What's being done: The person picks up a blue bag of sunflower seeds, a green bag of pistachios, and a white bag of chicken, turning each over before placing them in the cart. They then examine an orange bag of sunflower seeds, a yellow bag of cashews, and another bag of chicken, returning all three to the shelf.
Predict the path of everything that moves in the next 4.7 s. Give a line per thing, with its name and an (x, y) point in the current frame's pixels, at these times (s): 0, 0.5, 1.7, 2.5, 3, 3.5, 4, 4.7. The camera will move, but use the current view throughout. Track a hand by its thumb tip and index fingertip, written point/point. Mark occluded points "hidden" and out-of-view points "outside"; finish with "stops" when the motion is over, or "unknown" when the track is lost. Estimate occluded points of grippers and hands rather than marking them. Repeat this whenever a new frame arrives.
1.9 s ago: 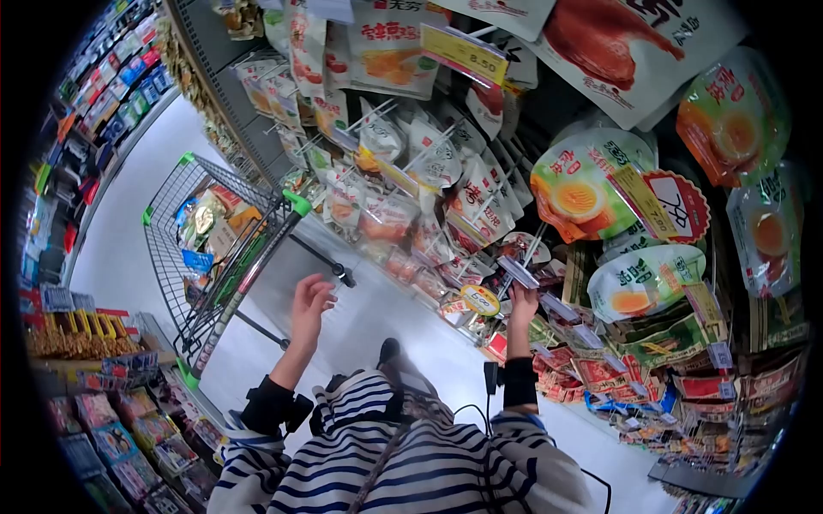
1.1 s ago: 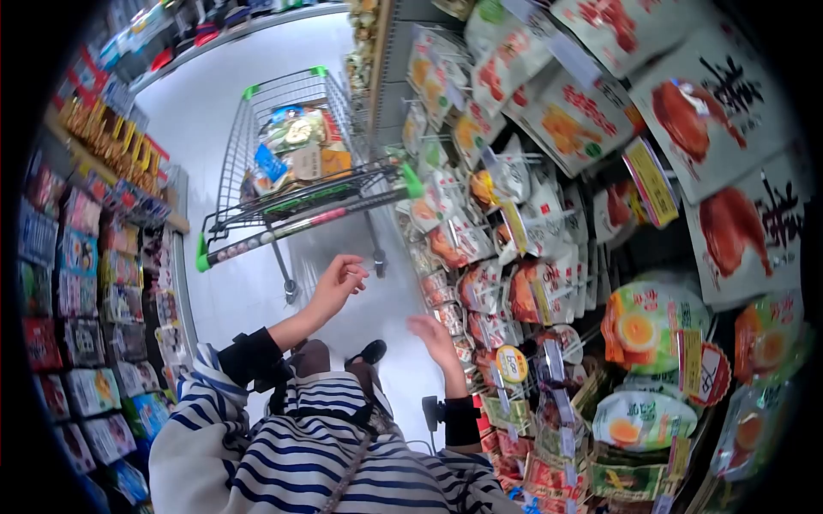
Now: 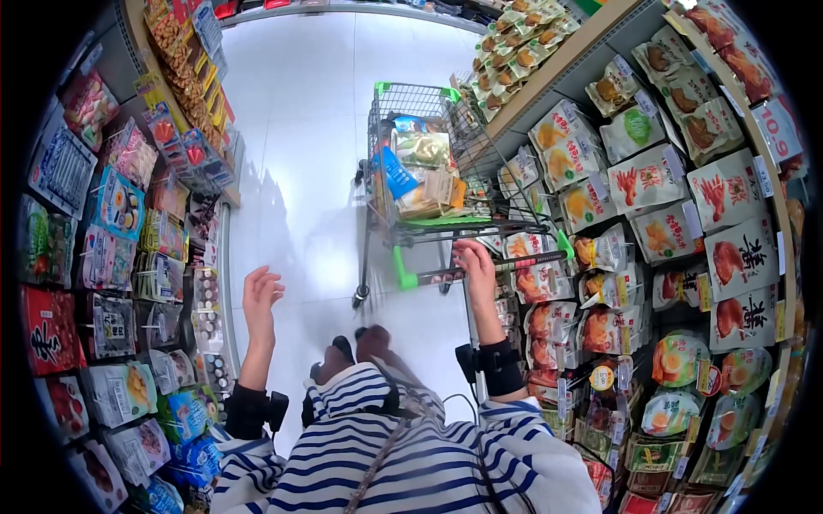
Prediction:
blue bag of sunflower seeds: (396, 173) (396, 173) (396, 173) (406, 180) (406, 183) (418, 150) (511, 98) (485, 80)
left hand: (270, 282)/(268, 269) (267, 209)/(269, 199) (415, 101)/(421, 103) (412, 167)/(412, 170) (412, 171)/(410, 172) (422, 144)/(424, 145) (507, 81)/(505, 84) (518, 56)/(522, 74)
right hand: (469, 250)/(461, 244) (467, 215)/(458, 210) (473, 164)/(468, 164) (450, 183)/(446, 185) (451, 191)/(446, 190) (474, 181)/(468, 179) (513, 174)/(509, 173) (474, 118)/(477, 120)

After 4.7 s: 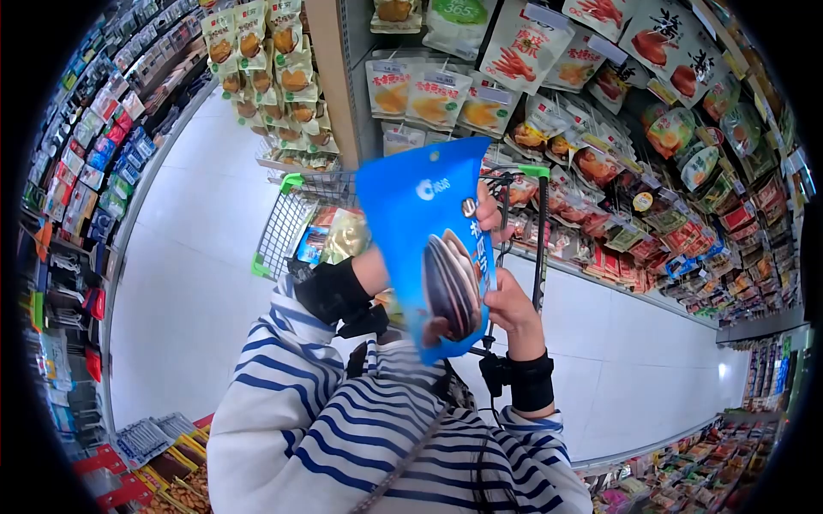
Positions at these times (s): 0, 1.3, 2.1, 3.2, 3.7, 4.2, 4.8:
blue bag of sunflower seeds: (431, 251) (538, 284) (476, 327) (482, 390) (572, 425) (635, 447) (665, 422)
left hand: (445, 200)/(473, 210) (497, 273)/(505, 288) (464, 355)/(456, 347) (445, 384)/(453, 380) (549, 422)/(554, 418) (631, 443)/(627, 444) (670, 414)/(666, 417)
right hand: (480, 296)/(461, 272) (541, 338)/(541, 325) (490, 375)/(486, 361) (474, 440)/(481, 421) (561, 467)/(563, 451) (623, 474)/(623, 462) (656, 445)/(651, 438)

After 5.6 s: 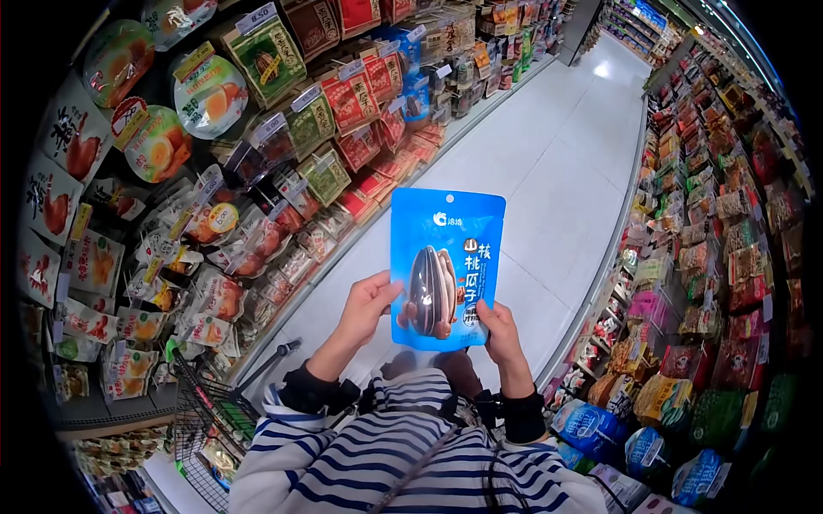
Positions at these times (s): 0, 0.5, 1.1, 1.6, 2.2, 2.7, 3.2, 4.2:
blue bag of sunflower seeds: (445, 270) (541, 179) (574, 134) (559, 84) (529, 66) (511, 47) (487, 62) (455, 89)
left hand: (399, 283)/(411, 281) (525, 183)/(523, 181) (573, 135)/(566, 131) (555, 84)/(550, 82) (524, 71)/(512, 67) (518, 55)/(506, 54) (499, 68)/(489, 70) (467, 89)/(462, 88)
right hand: (480, 302)/(462, 300) (566, 209)/(550, 209) (592, 160)/(579, 161) (577, 100)/(570, 105) (539, 70)/(535, 67) (517, 49)/(514, 48) (490, 56)/(484, 55) (420, 37)/(411, 38)

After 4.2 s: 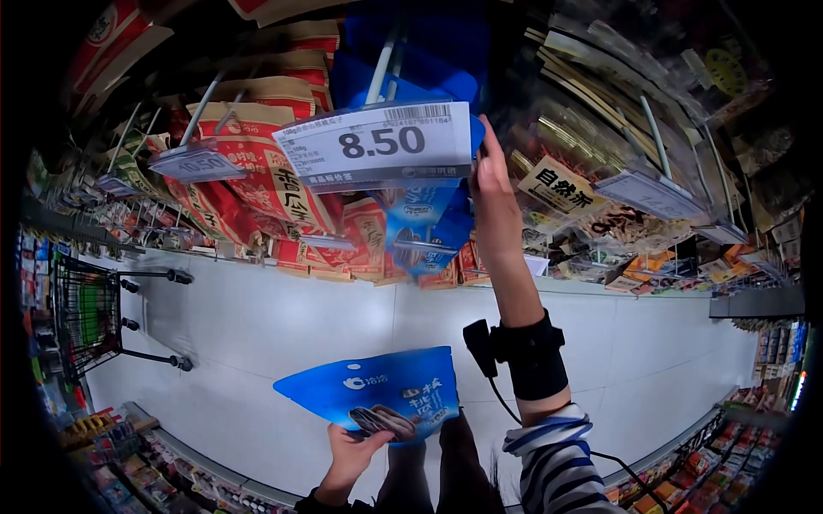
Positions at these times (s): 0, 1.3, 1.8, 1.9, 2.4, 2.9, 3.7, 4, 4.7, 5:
blue bag of sunflower seeds: (383, 394) (389, 395) (387, 393) (387, 394) (387, 391) (391, 392) (389, 387) (383, 344) (376, 319) (369, 320)
blue bag of sunflower seeds: (411, 109) (411, 109) (416, 109) (417, 109) (416, 110) (423, 136) (423, 107) (397, 145) stops
left hand: (394, 431)/(389, 417) (400, 432)/(392, 418) (398, 431)/(392, 416) (399, 430)/(391, 415) (400, 428)/(393, 412) (405, 435)/(391, 407) (397, 426)/(390, 415) (380, 391)/(377, 373) (336, 377)/(358, 368) (333, 381)/(352, 374)
right hand: (487, 153)/(484, 119) (453, 93)/(458, 76) (435, 129)/(436, 114) (438, 115)/(436, 110) (460, 120)/(451, 102) (412, 176)/(430, 157) (436, 158)/(453, 134) (445, 289)/(441, 253) (415, 298)/(410, 293) (403, 307)/(400, 296)

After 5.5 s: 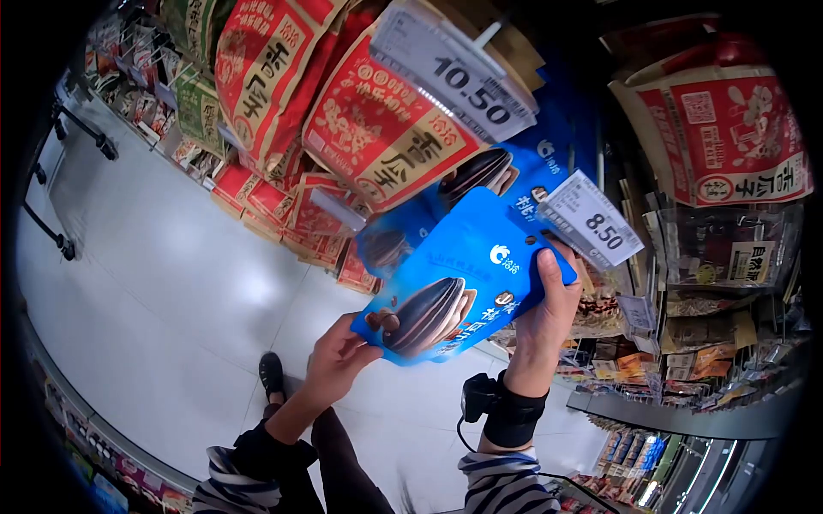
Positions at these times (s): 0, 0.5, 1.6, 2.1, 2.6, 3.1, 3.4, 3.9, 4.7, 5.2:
blue bag of sunflower seeds: (463, 279) (489, 223) (499, 203) (488, 204) (479, 208) (479, 208) (479, 208) (479, 208) hidden hidden
left hand: (381, 350)/(379, 319) (416, 287)/(413, 247) (420, 251)/(413, 227) (424, 251)/(420, 228) (343, 308)/(352, 283) (278, 418)/(277, 388) (171, 512)/(163, 483) unknown
right hand: (542, 256)/(544, 237) (577, 206)/(581, 200) (584, 201)/(580, 199) (562, 250)/(564, 237) (512, 333)/(496, 307) (497, 378)/(472, 351) (459, 426)/(412, 399) unknown

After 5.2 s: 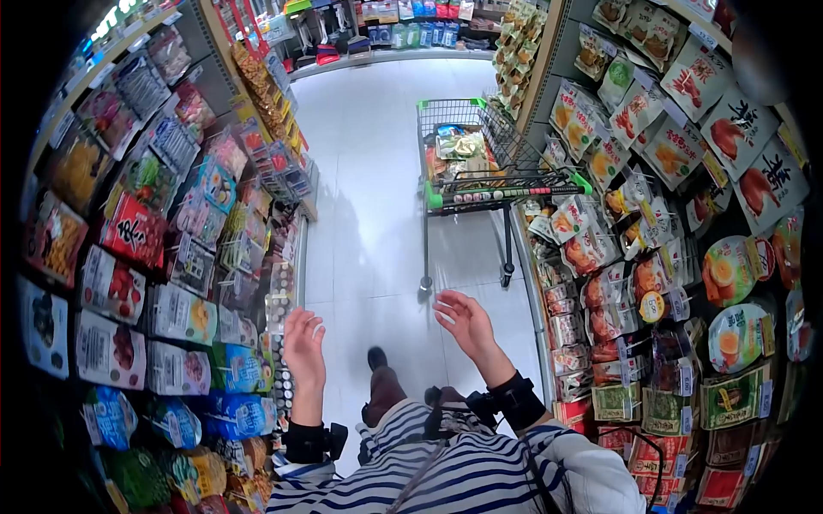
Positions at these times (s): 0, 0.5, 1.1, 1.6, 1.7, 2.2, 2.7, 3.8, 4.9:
green bag of pistachios: (462, 146) (462, 146) (462, 146) (462, 146) (462, 146) (462, 146) (462, 146) (474, 148) (488, 63)
left hand: (297, 325)/(300, 309) (263, 172)/(267, 166) (307, 97)/(311, 96) (384, 59)/(390, 61) (399, 59)/(404, 62) (443, 65)/(446, 69) (466, 104)/(467, 106) (468, 136)/(467, 138) (479, 49)/(483, 52)
right hand: (463, 296)/(446, 293) (404, 179)/(394, 177) (426, 118)/(422, 118) (463, 119)/(460, 118) (467, 122)/(465, 121) (475, 122)/(474, 123) (471, 135)/(470, 136) (470, 143)/(468, 144) (467, 67)/(474, 69)

